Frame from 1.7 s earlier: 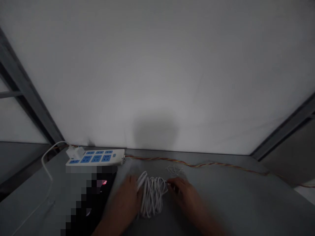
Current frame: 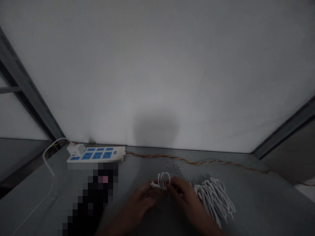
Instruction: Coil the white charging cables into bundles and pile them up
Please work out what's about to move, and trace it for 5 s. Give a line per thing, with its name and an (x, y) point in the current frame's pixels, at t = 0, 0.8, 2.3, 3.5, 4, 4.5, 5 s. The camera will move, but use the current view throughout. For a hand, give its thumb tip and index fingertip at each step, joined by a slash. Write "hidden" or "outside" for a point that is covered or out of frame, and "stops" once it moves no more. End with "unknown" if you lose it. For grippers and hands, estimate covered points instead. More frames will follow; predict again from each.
white charging cable: (162, 182) (159, 194) (156, 182) (159, 174) stops
right hand: (166, 184)/(165, 191) (168, 189)/(171, 192) (185, 168)/(181, 165) (172, 182)/(172, 182) (172, 184)/(170, 185) (172, 186)/(167, 184) (171, 185)/(168, 186)

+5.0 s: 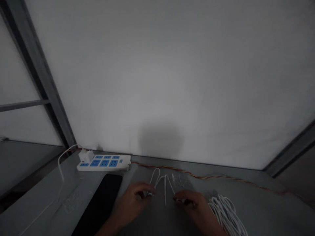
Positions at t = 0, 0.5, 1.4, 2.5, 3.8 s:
white charging cable: (163, 184) (163, 184) (163, 185) (164, 185) (166, 202)
left hand: (149, 197)/(154, 193) (152, 193)/(155, 191) (154, 194)/(156, 192) (153, 196)/(155, 193) (151, 191)/(148, 186)
right hand: (176, 199)/(173, 200) (176, 200)/(172, 200) (176, 199)/(172, 199) (177, 199)/(173, 199) (184, 184)/(183, 180)

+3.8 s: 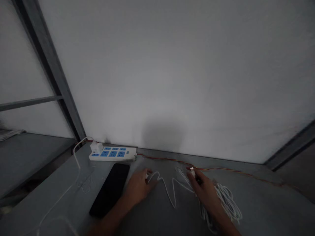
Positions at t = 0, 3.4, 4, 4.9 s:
left hand: (156, 178)/(154, 174) (145, 164)/(147, 162) (154, 182)/(153, 167) (171, 210)/(176, 186)
right hand: (187, 172)/(185, 170) (187, 173)/(187, 179) (178, 180)/(175, 181) (168, 193)/(164, 191)

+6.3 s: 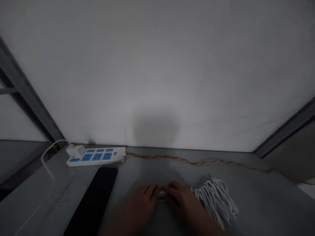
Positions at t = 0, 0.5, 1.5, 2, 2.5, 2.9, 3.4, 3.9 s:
white charging cable: (161, 195) (164, 195) (168, 201) (152, 181) (156, 183) (160, 184) (164, 189) (164, 191)
white twist tie: hidden hidden hidden hidden (188, 169) (181, 171) (171, 179) (159, 188)
left hand: (149, 197)/(159, 190) (147, 201)/(163, 192) (167, 203)/(171, 216) (155, 182)/(155, 197) unknown
right hand: (167, 196)/(158, 190) (167, 199)/(160, 195) (165, 205)/(165, 206) (188, 169)/(183, 167) (191, 170)/(187, 172) (184, 171)/(180, 168) (162, 190)/(162, 199) (160, 195)/(155, 195)

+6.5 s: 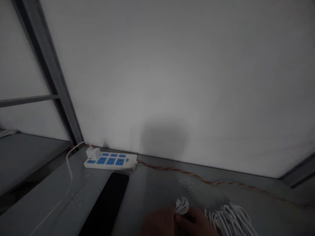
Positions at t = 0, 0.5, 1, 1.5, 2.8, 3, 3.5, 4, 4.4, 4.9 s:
white charging cable: (181, 208) (179, 204) (179, 206) (175, 209) (174, 207) (174, 206) (169, 204) (173, 207) (173, 206) (175, 203)
white twist tie: hidden hidden hidden (168, 206) (174, 210) (174, 209) (173, 206) (175, 207) (177, 208) hidden
left hand: (169, 218)/(174, 209) (167, 216)/(175, 200) (171, 210)/(175, 203) (179, 209)/(180, 204) (177, 207)/(181, 209) (176, 206)/(177, 205) (170, 204)/(175, 204) (175, 207)/(180, 212) (174, 204)/(177, 206) (175, 208)/(177, 202)
right hand: (174, 216)/(169, 215) (172, 210)/(170, 216) (171, 212)/(168, 212) (176, 212)/(171, 209) (172, 210)/(178, 220) (173, 211)/(177, 220) (174, 209)/(174, 211) (178, 215)/(172, 213) (179, 210)/(177, 213) (175, 209)/(171, 212)

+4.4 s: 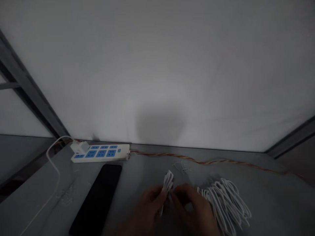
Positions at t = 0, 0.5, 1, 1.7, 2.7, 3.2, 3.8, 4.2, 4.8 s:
white charging cable: (166, 189) (168, 187) (170, 189) (170, 188) (168, 186) (169, 190) (176, 200) (168, 193) (163, 187)
left hand: (167, 189)/(170, 189) (167, 192)/(170, 186) (168, 193)/(173, 189) (169, 192)/(171, 188) (169, 189)/(174, 188) (163, 193)/(167, 184) (170, 201)/(174, 194) (168, 198)/(170, 190) (168, 191)/(166, 185)
right hand: (172, 193)/(170, 195) (168, 193)/(164, 195) (170, 195)/(168, 201) (168, 194)/(170, 206) (167, 189)/(167, 196) (171, 187)/(172, 194) (179, 200)/(172, 199) (172, 197)/(166, 198) (168, 199)/(161, 186)

